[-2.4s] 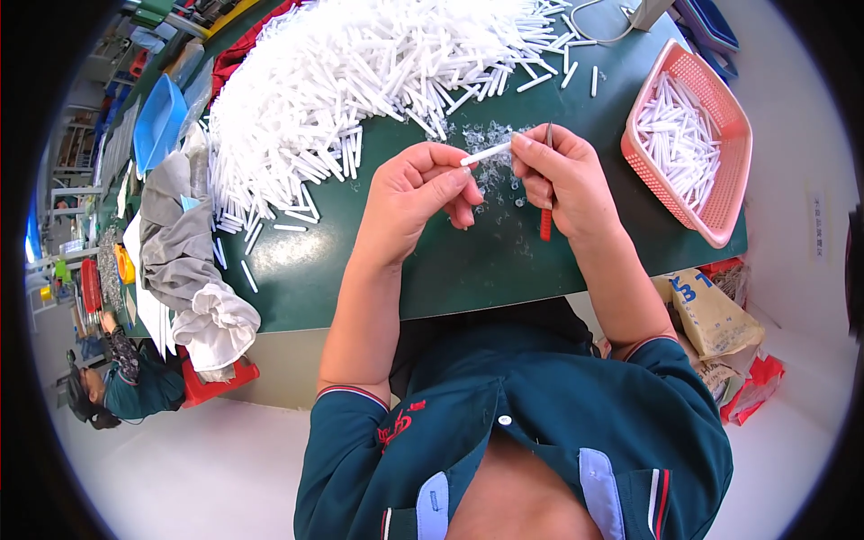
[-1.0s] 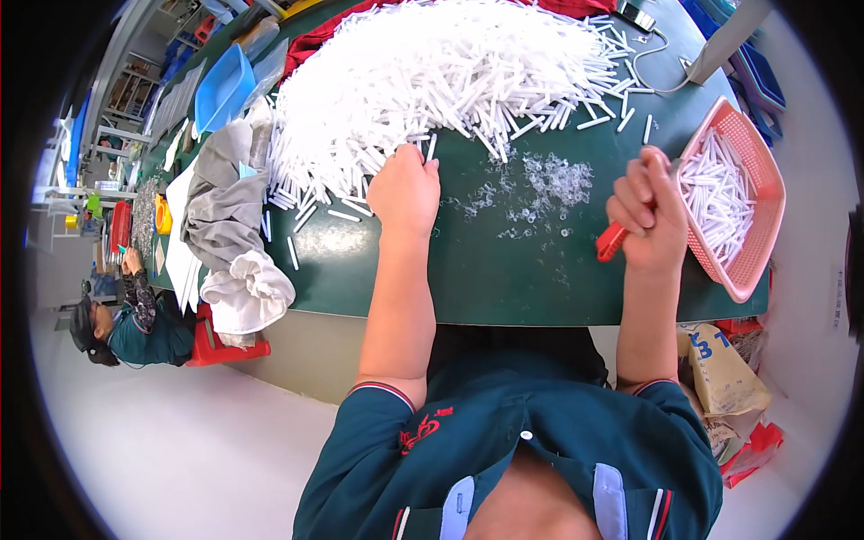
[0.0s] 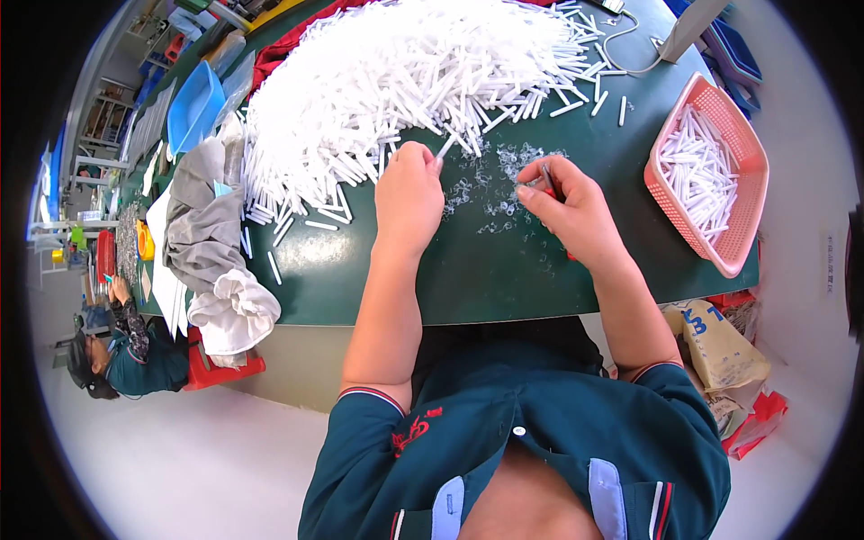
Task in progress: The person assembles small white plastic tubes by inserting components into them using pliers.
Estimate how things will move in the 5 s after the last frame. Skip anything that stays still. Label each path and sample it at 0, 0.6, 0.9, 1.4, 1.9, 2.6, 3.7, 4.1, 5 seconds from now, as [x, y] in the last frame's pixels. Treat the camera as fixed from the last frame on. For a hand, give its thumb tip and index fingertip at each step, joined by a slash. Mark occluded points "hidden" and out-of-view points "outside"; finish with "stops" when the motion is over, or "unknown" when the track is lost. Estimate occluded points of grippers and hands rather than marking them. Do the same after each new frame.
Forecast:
red-handled pliers: [553, 200] [569, 196] [595, 193] [576, 197] [603, 219] [595, 198] [596, 194] [578, 193] [587, 196]
white plastic tube: [443, 151] [516, 188] [513, 187] [518, 197] [516, 200] [514, 193] [524, 201] [516, 194] [514, 197]
left hand: [438, 163]/[430, 165] [516, 201]/[517, 201] [513, 201]/[515, 202] [516, 205]/[522, 202] [513, 206]/[524, 198] [518, 209]/[521, 195] [520, 212]/[530, 200] [512, 203]/[523, 196] [516, 197]/[522, 200]
right hand: [522, 191]/[527, 184] [529, 184]/[530, 182] [572, 159]/[568, 158] [533, 182]/[532, 180] [574, 158]/[575, 164] [562, 167]/[562, 173] [565, 159]/[561, 164] [534, 188]/[534, 176] [551, 174]/[548, 175]

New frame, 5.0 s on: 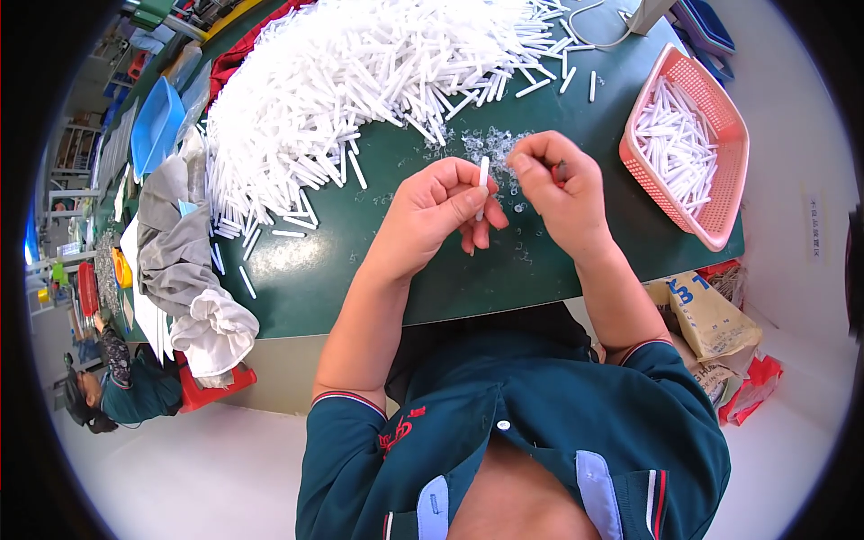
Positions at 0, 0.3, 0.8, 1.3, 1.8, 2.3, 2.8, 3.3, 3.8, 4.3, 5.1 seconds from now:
red-handled pliers: [560, 178] [580, 174] [548, 189] [552, 182] [552, 177] [512, 165] [502, 171] [501, 173] [517, 180] [534, 188] [543, 183]
white plastic tube: [482, 186] [478, 185] [484, 190] [488, 184] [484, 190] [476, 190] [476, 193] [475, 197] [469, 213] [475, 200] [483, 209]
left hand: [484, 187]/[491, 188] [478, 183]/[491, 185] [483, 185]/[496, 192] [486, 186]/[497, 189] [482, 185]/[495, 191] [467, 183]/[489, 192] unknown
right hand: [520, 159]/[518, 159] [550, 136]/[545, 141] [503, 168]/[491, 161] [507, 166]/[500, 164] [507, 165]/[496, 154] [502, 170]/[504, 161] [496, 175]/[500, 171] [493, 178]/[501, 174] [491, 206]/[504, 206] [496, 188]/[491, 176] [511, 170]/[502, 168]

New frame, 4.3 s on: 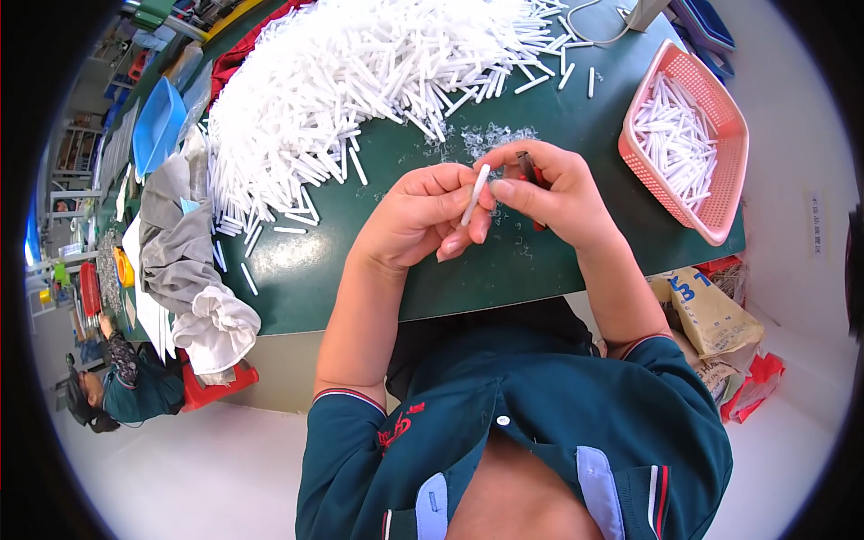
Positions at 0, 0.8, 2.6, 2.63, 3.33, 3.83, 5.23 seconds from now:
red-handled pliers: [533, 182] [543, 177] [494, 162] [494, 163] [523, 165] [543, 167] [559, 174]
white plastic tube: [475, 194] [483, 203] [479, 171] [479, 171] [484, 183] [473, 176] [516, 152]
left hand: [465, 188]/[485, 200] [476, 196]/[490, 214] [477, 177]/[476, 180] [477, 177]/[476, 181] [479, 191]/[484, 193] [469, 176]/[481, 182] [477, 185]/[474, 179]
right hand: [496, 182]/[491, 170] [510, 165]/[502, 162] [493, 170]/[489, 151] [492, 170]/[489, 152] [493, 194]/[513, 203] [503, 176]/[503, 164] [545, 123]/[533, 127]

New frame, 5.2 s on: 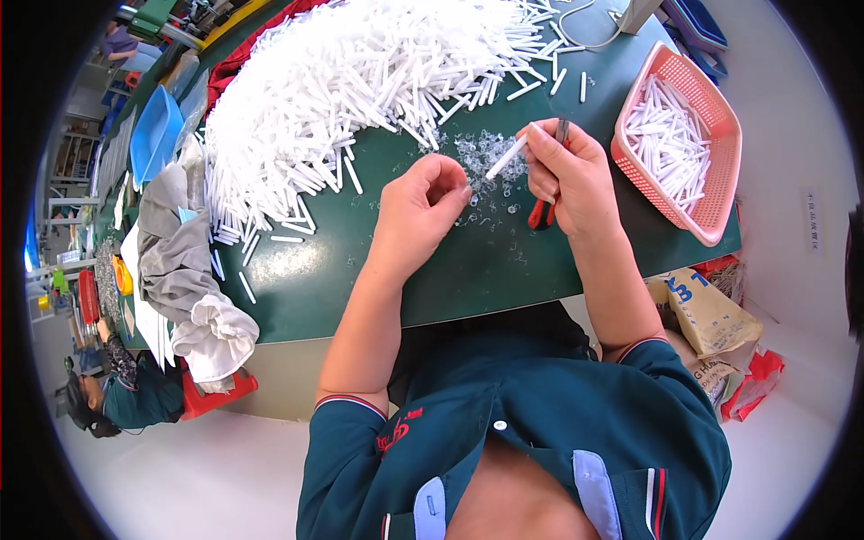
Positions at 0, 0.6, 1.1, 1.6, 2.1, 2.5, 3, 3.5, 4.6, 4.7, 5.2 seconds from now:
red-handled pliers: [551, 178] [517, 202] [532, 180] [563, 173] [532, 170] [545, 172] [542, 161] [549, 184] [517, 176] [514, 181] [508, 177]
white plastic tube: [508, 157] [466, 177] [483, 186] [471, 186] [481, 190] [474, 190] [471, 188] [494, 168] hidden hidden hidden
white plastic tube: [352, 174] [352, 174] [352, 174] [352, 174] [352, 174] [352, 174] [352, 174] [352, 174] [452, 161] [459, 166] [472, 176]
left hand: [470, 191]/[467, 185] [477, 184]/[477, 157] [489, 195]/[491, 192] [477, 182]/[487, 183] [493, 196]/[488, 195] [485, 191]/[482, 189] [482, 192]/[481, 186] [473, 184]/[472, 178] [448, 173]/[447, 155] [457, 180]/[456, 159] [464, 185]/[464, 169]
right hand: [536, 127]/[525, 132] [493, 154]/[490, 169] [495, 164]/[488, 161] [550, 140]/[540, 151] [490, 171]/[494, 171] [511, 154]/[513, 160] [509, 163]/[517, 155] [526, 147]/[525, 139] [492, 175]/[496, 164] [493, 176]/[494, 169] [482, 185]/[507, 176]

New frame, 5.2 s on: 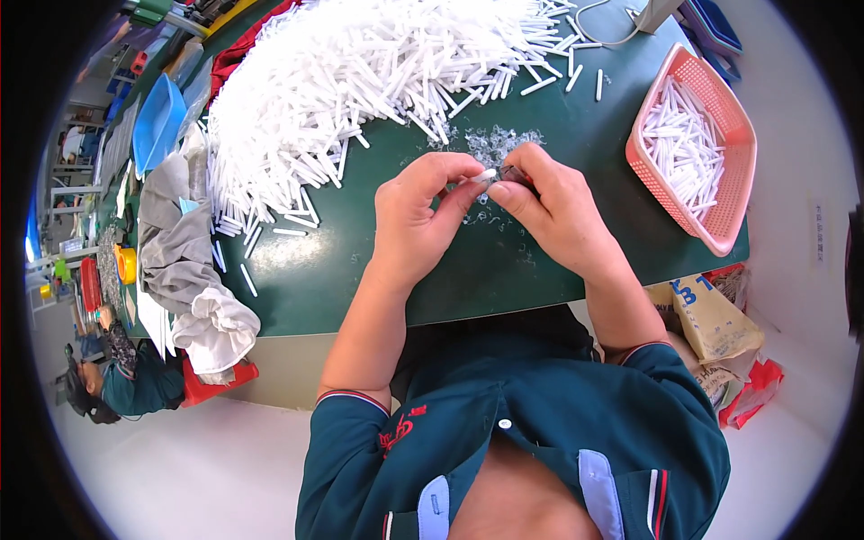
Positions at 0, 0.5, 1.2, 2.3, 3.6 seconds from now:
red-handled pliers: [520, 178] [522, 177] [519, 182] [509, 190] [546, 182]

